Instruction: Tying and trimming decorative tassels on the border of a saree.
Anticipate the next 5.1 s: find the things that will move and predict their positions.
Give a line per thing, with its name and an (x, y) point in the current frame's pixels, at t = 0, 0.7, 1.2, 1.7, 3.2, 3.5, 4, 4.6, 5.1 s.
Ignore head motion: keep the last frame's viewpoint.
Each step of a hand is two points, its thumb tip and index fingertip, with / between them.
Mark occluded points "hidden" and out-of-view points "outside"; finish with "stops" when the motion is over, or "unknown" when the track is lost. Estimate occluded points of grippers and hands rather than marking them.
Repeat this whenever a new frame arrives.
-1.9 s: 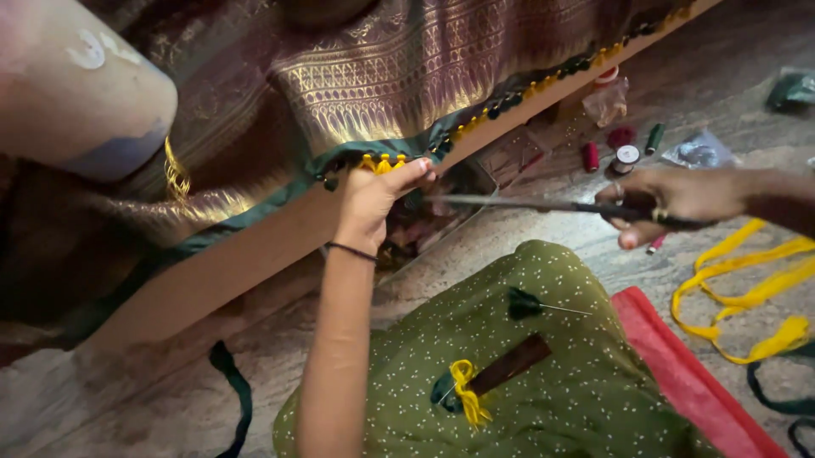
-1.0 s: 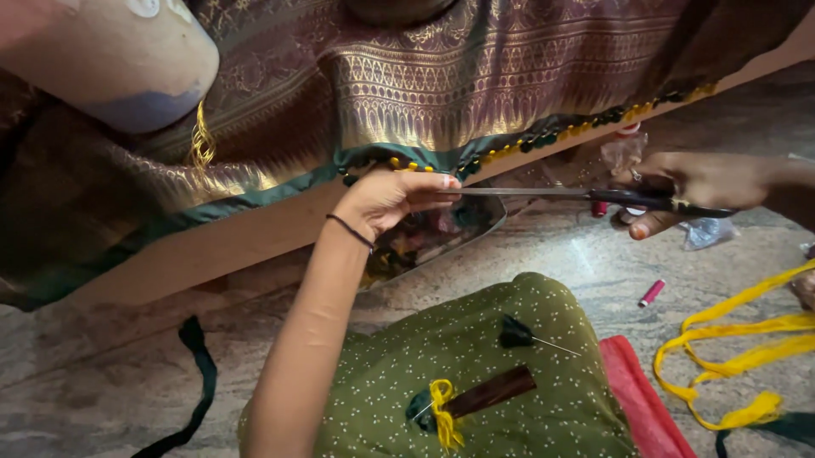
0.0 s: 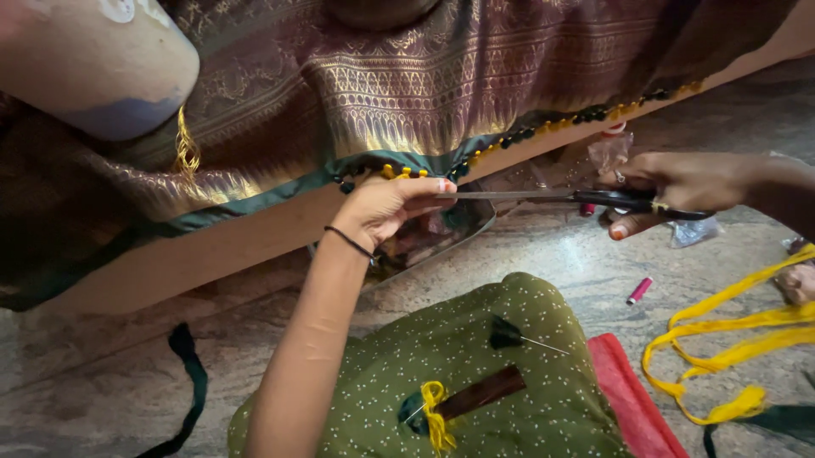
black-handled metal scissors: (570, 196) (589, 199) (587, 200) (588, 203) (587, 209) (578, 204) (556, 395) hidden hidden
maroon and gold saree with tassels: (388, 89) (395, 90) (399, 91) (404, 91) (405, 99) (402, 95) (390, 96) (391, 100) (397, 100)
left hand: (440, 183)/(446, 182) (441, 181)/(447, 182) (448, 181)/(452, 181) (451, 183)/(454, 181) (451, 187)/(455, 185) (450, 185)/(454, 183) (440, 178)/(442, 177) (441, 195)/(456, 197) (445, 204)/(457, 209)
right hand: (625, 230)/(604, 187) (638, 243)/(627, 197) (633, 244)/(630, 215) (636, 246)/(626, 216) (632, 251)/(630, 222) (624, 245)/(634, 229) (595, 428)/(599, 405) (477, 265)/(474, 247) (440, 183)/(440, 200)

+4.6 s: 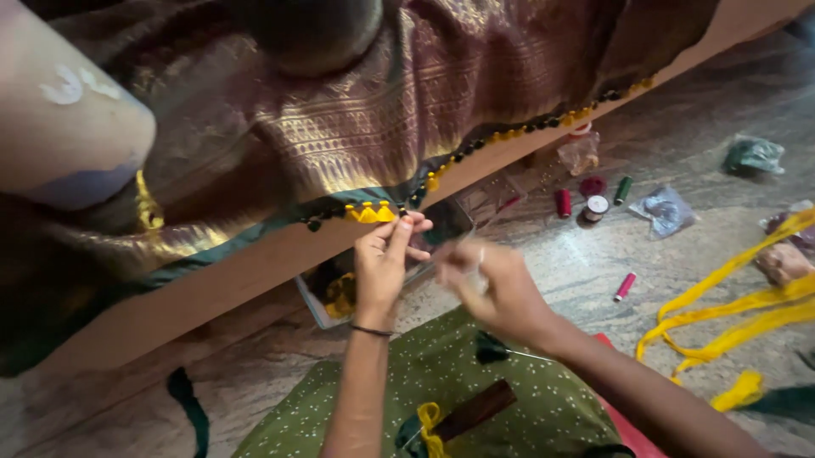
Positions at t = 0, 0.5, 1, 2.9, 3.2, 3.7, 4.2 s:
black-handled metal scissors: hidden hidden hidden hidden (555, 374) (502, 234) (494, 235)
maroon and gold saree with tassels: (344, 134) (349, 134) (334, 126) (383, 117) (364, 115) (355, 111) (352, 119)
left hand: (406, 219)/(422, 218) (411, 227)/(424, 230) (422, 207)/(443, 187) (418, 199)/(424, 193) (407, 185)/(416, 182) (388, 173)/(400, 174) (383, 175)/(397, 176)
right hand: (445, 285)/(440, 268) (402, 208)/(405, 224) (421, 219)/(411, 215) unknown

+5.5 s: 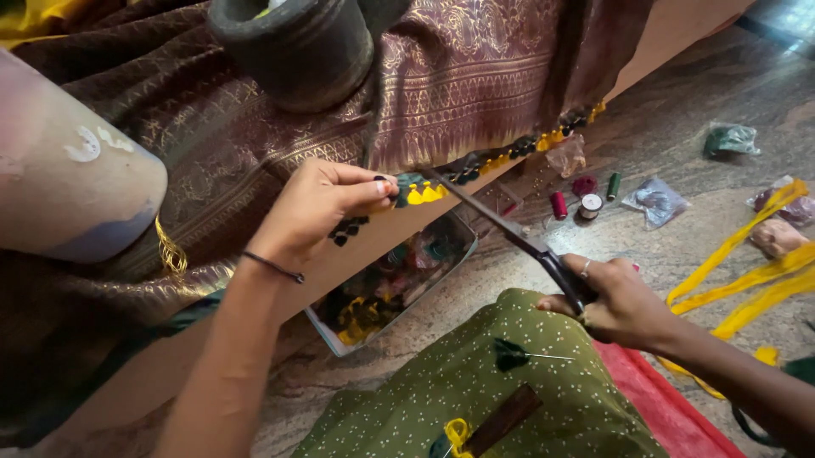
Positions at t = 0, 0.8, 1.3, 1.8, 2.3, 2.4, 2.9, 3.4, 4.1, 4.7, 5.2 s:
black-handled metal scissors: (520, 235) (497, 236) (500, 240) (496, 238) (498, 235) (502, 235) (498, 236) (508, 231) (501, 230) stops
left hand: (385, 188)/(394, 184) (377, 209)/(387, 208) (375, 206)/(387, 197) (380, 212)/(389, 206) (377, 207)/(388, 202) (376, 205)/(387, 202) (381, 210)/(391, 208) (375, 204)/(386, 200) (379, 207)/(390, 205) (376, 210)/(383, 212) (381, 212)/(390, 210)
right hand: (539, 307)/(564, 295) (532, 308)/(565, 290) (533, 307)/(562, 288) (527, 312)/(554, 287) (533, 300)/(561, 283) (536, 302)/(564, 285) (530, 309)/(548, 283) (544, 307)/(562, 286) (537, 297)/(555, 279) stops

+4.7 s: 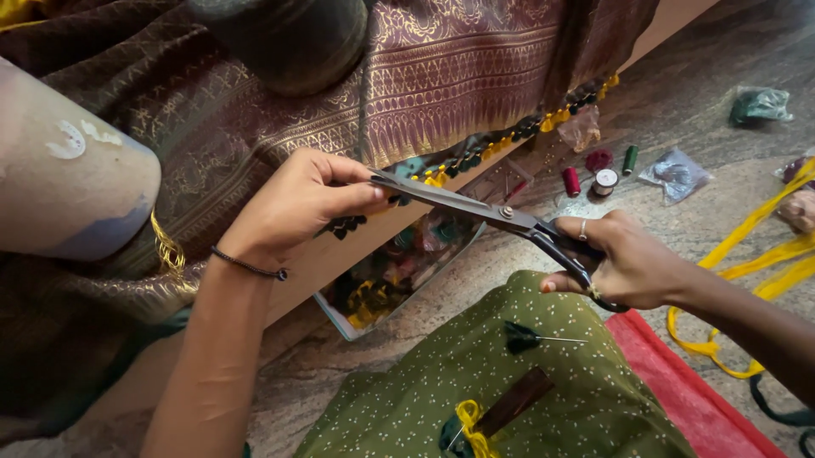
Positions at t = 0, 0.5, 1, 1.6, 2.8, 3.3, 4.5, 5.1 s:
black-handled metal scissors: (506, 216) (510, 219) (589, 260) hidden (603, 178) (585, 162) (581, 166) (586, 172)
maroon and gold saree with tassels: (352, 121) (358, 124) (354, 126) (354, 126) (359, 117) (363, 119) (358, 122) (370, 118)
left hand: (378, 196)/(385, 197) (382, 197)/(392, 195) (456, 274)/(442, 242) (454, 217)/(451, 206) (433, 191)/(440, 189) (429, 201)/(436, 197) (428, 204)/(437, 201) (432, 204)/(440, 203)
right hand: (542, 293)/(556, 264) (548, 287)/(563, 265) (591, 305)/(609, 298) (637, 453)/(623, 447) (675, 207)/(655, 182) (663, 180)/(629, 155) (645, 200)/(619, 181) (647, 209)/(612, 173)

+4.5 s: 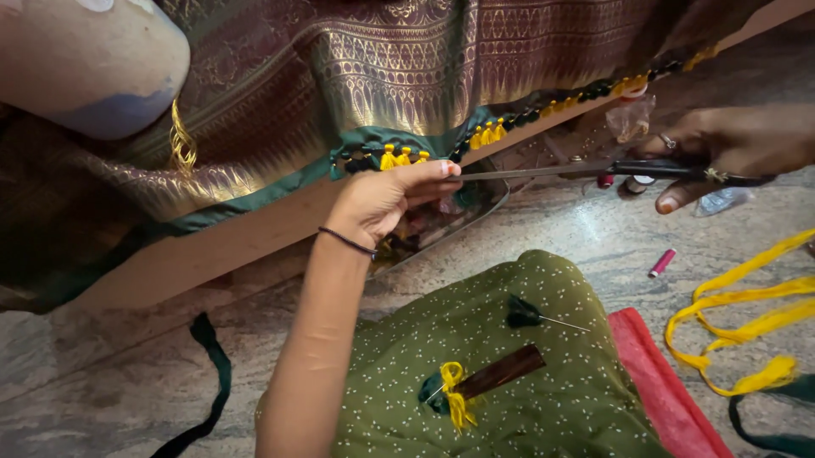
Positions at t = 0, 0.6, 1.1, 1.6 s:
black-handled metal scissors: (605, 168) (609, 175) (623, 271) hidden
maroon and gold saree with tassels: (388, 70) (402, 69) (388, 77) (364, 83)
left hand: (440, 170)/(450, 169) (445, 171)/(453, 172) (439, 174)/(442, 176) (439, 204)/(440, 196)
right hand: (661, 216)/(640, 191) (661, 225)/(635, 182) (641, 318)/(635, 297) (539, 443)/(532, 437)

